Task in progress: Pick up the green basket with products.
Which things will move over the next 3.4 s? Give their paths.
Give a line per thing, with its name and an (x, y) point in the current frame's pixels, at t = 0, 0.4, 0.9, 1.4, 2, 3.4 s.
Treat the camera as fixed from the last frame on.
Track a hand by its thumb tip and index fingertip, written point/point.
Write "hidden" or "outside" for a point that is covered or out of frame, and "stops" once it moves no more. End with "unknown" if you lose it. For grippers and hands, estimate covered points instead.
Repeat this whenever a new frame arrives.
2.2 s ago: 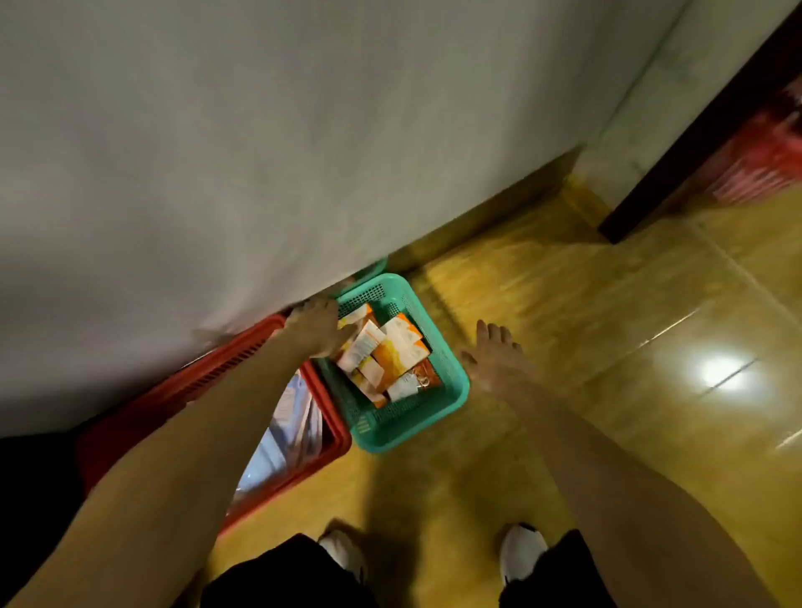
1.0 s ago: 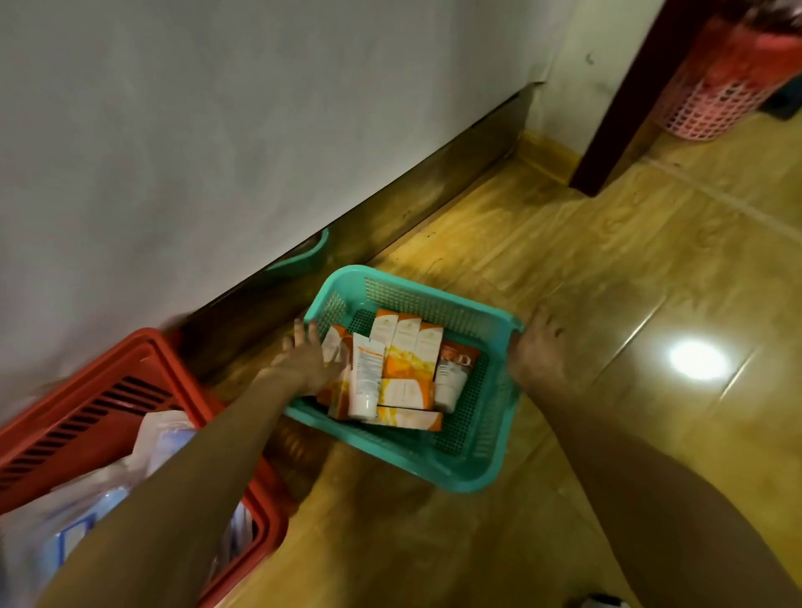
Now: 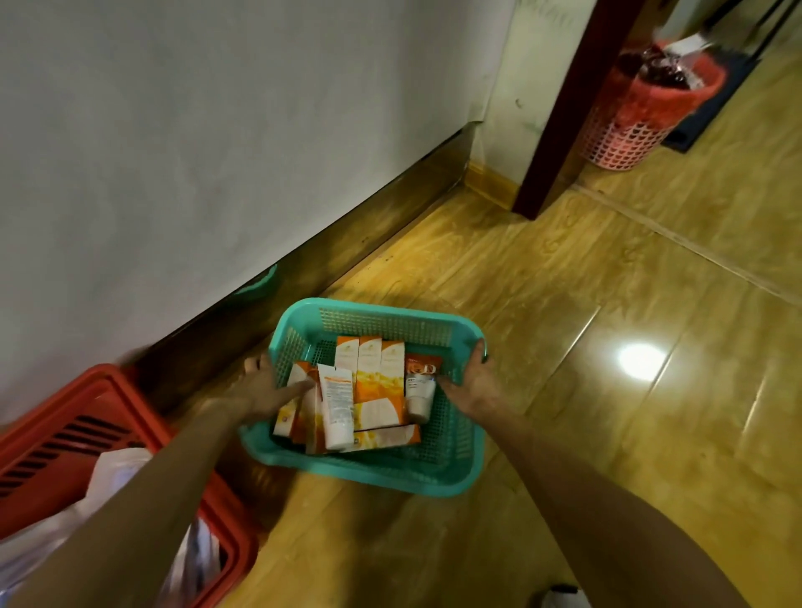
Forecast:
green plastic basket: (367, 396) (386, 347) hidden hidden hidden hidden
white tube with orange stripe: (337, 406) (343, 368) hidden hidden hidden hidden
orange and white D tube: (421, 387) (465, 330) outside hidden hidden hidden
orange and white box: (315, 420) (311, 389) hidden hidden hidden hidden
orange and white box: (378, 412) (408, 373) hidden hidden hidden hidden
orange and white box: (346, 355) (349, 289) hidden hidden hidden hidden
orange and white box: (392, 369) (419, 308) outside hidden hidden hidden
orange and white box: (291, 401) (268, 359) hidden hidden hidden hidden
orange and white box: (368, 366) (384, 307) outside hidden hidden hidden
left hand: (314, 383)/(273, 352) (305, 323)/(238, 301) unknown
right hand: (434, 375)/(481, 335) (483, 305)/(545, 256) outside unknown

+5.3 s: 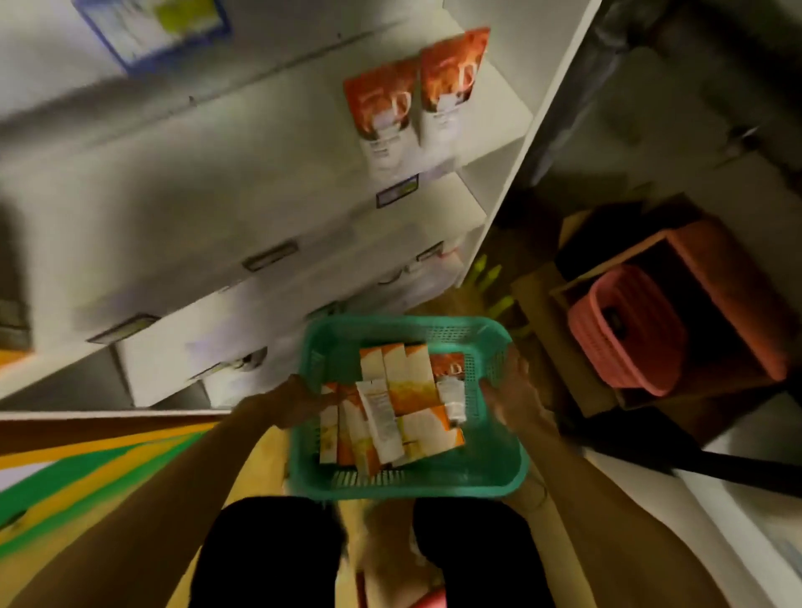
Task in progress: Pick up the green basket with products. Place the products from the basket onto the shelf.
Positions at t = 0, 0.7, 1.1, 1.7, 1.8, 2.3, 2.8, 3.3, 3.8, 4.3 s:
green plastic basket: (407, 407) (410, 436) (423, 436) (429, 398) stops
white tube with orange stripe: (381, 420) (395, 432) (408, 435) (413, 400) (413, 398) (415, 403) (418, 397) (420, 366) (370, 349) (260, 297)
orange and white D tube: (450, 385) (447, 400) (453, 408) (456, 383) (457, 382) (455, 374) (459, 376) (463, 351) (434, 327) (348, 238)
orange and white box: (362, 439) (382, 453) (397, 452) (404, 413) (404, 412) (406, 419) stops
orange and white box: (424, 424) (427, 434) (436, 435) (439, 404) stops
orange and white box: (372, 366) (383, 372) (395, 387) (405, 363) stops
orange and white box: (421, 374) (424, 386) (431, 397) (438, 373) stops
orange and white box: (328, 426) (351, 423) (368, 430) (379, 401) stops
orange and white box: (397, 376) (406, 390) (416, 400) (423, 374) stops
left hand: (345, 400)/(305, 396) (370, 420)/(363, 411) (389, 416)/(372, 415) (392, 381)/(377, 379) (392, 378)/(373, 371) (416, 383)/(399, 361) (416, 384)/(415, 375) (420, 357)/(420, 353) (368, 328)/(367, 313) (235, 261)/(235, 225)
right hand: (477, 378)/(513, 343) (474, 387)/(493, 358) (467, 388)/(478, 372) (463, 377)/(482, 357) (461, 377)/(491, 358) (444, 386)/(451, 378) (451, 389)/(459, 388) (454, 371)/(469, 357) (420, 361)/(449, 315) (347, 291)/(397, 184)

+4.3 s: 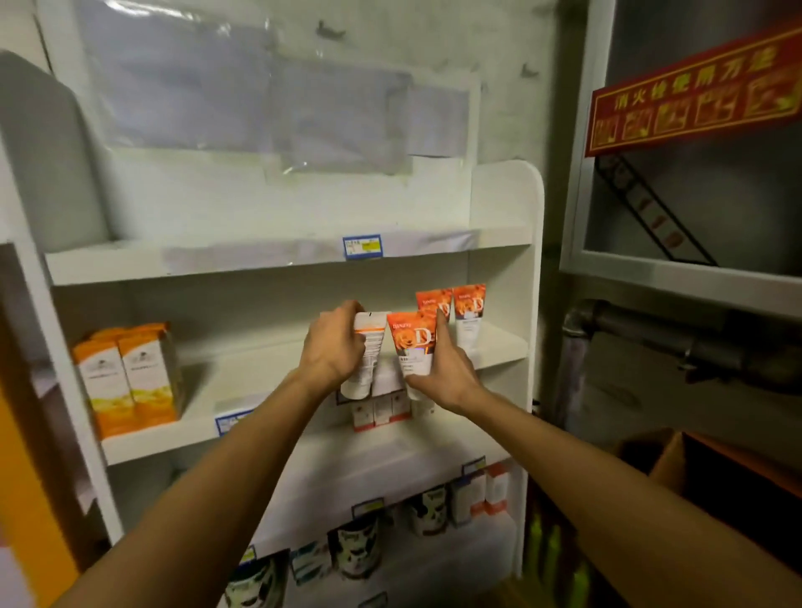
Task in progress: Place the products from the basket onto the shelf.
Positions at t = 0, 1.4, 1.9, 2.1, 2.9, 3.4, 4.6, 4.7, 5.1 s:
white tube with orange stripe: (363, 353) (346, 328) stops
orange and white D tube: (414, 350) (380, 326) stops
orange and white box: outside outside outside outside outside outside (387, 555) (370, 535) (304, 435)
orange and white box: outside outside outside outside outside outside (431, 545) (421, 526) (347, 440)
left hand: (357, 333)/(363, 317) (364, 334)/(339, 295) (414, 457)/(394, 409) (442, 530)/(423, 481) outside outside (386, 542)/(391, 512) (374, 514)/(377, 482) (309, 416)/(309, 378)
right hand: (410, 377)/(442, 310) (375, 355)/(404, 310) (427, 463)/(438, 417) (465, 522)/(473, 478) outside outside (424, 536)/(434, 513) (412, 511)/(418, 489) (342, 415)/(355, 388)

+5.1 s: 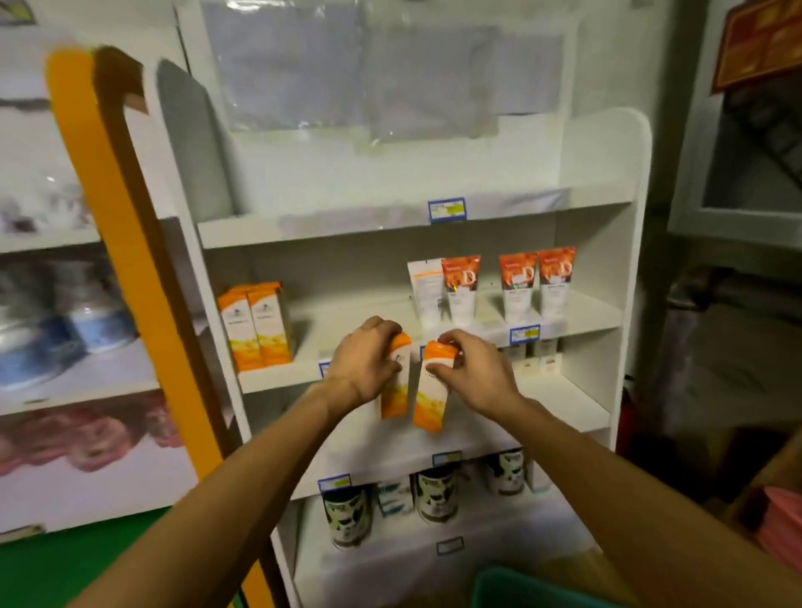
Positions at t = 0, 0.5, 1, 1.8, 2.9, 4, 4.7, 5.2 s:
orange and white box: (396, 377) (340, 310) (333, 310) (323, 298) stops
orange and white box: (434, 386) (378, 307) (366, 304) stops
orange and white box: outside outside outside outside outside outside outside (492, 538)
orange and white box: outside outside outside outside outside outside outside (552, 541)
left hand: (398, 364)/(398, 331) (339, 293)/(341, 271) (334, 296)/(331, 268) (405, 386)/(397, 325) outside/(533, 573) outside outside/(527, 594) (500, 516)/(490, 474)
right hand: (428, 365)/(439, 343) (374, 288)/(377, 271) (364, 296)/(367, 263) (447, 383)/(463, 340) outside outside outside/(572, 591) (552, 516)/(546, 485)

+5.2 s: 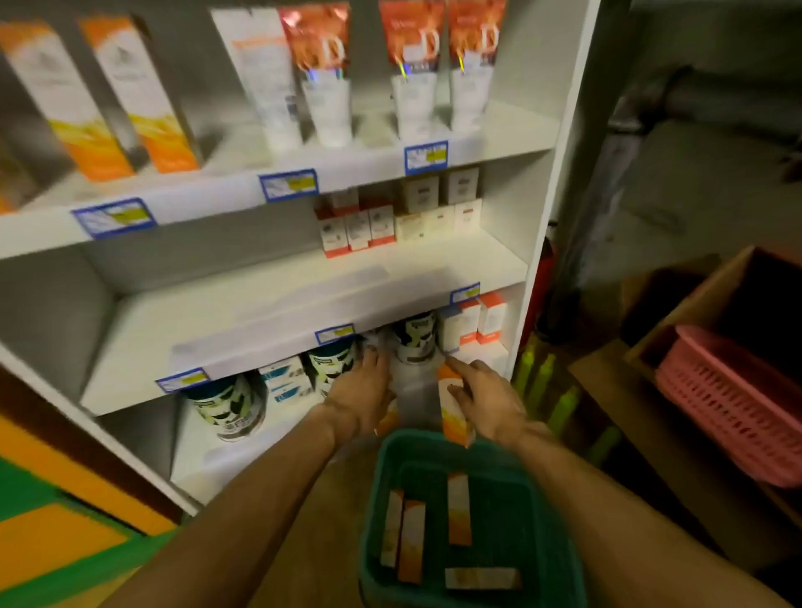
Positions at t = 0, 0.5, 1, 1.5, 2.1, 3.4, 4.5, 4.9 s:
orange and white box: (386, 414) (292, 325) (67, 115) (101, 107) stops
orange and white box: (454, 406) (356, 306) (203, 120) (202, 111) (199, 90) stops
orange and white box: (392, 528) (392, 528) (392, 528) (392, 528) (392, 528) (392, 528) (392, 528) (389, 548)
orange and white box: (459, 509) (459, 509) (459, 509) (459, 509) (459, 509) (459, 509) (459, 509) (457, 538)
left hand: (395, 390)/(386, 346) (312, 301)/(295, 255) (77, 73)/(61, 14) (105, 68)/(90, 29) (122, 69)/outside (436, 432)/(428, 376) (412, 510)/(407, 470) (410, 514)/(410, 489)
right hand: (454, 383)/(450, 351) (342, 271)/(349, 230) (156, 42)/(177, 1) (165, 53)/(176, 18) (159, 71)/outside (479, 408)/(495, 362) (450, 515)/(452, 469) (451, 526)/(452, 496)

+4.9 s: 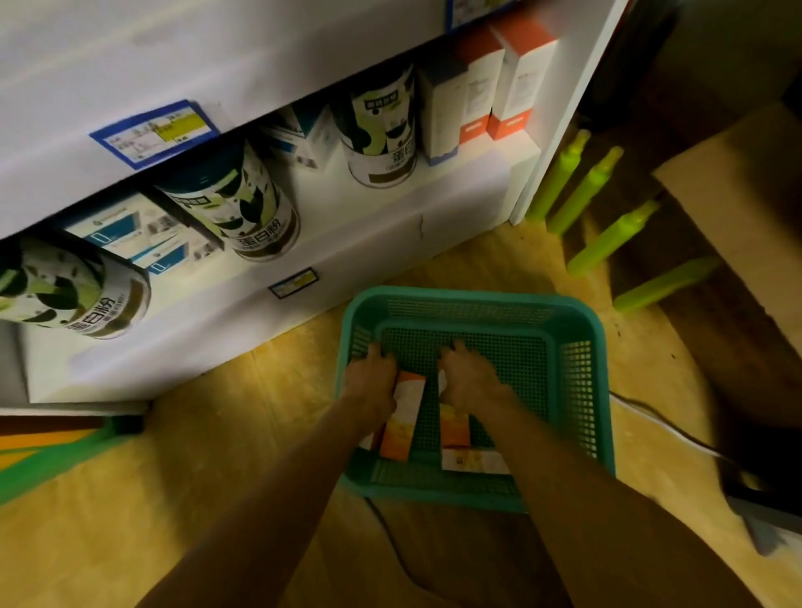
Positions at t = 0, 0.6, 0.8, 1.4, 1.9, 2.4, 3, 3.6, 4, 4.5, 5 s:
orange and white box: (370, 424) (374, 415) (365, 404) (23, 455) hidden hidden hidden hidden hidden hidden hidden
orange and white box: (452, 411) (447, 416) (445, 401) (287, 349) hidden hidden hidden hidden hidden hidden hidden
left hand: (391, 390)/(391, 358) (382, 378)/(381, 381) (370, 364)/(370, 364) (46, 308)/(49, 317) unknown
right hand: (445, 397)/(445, 359) (440, 397)/(433, 382) (438, 380)/(433, 359) (179, 336)/(159, 201) unknown

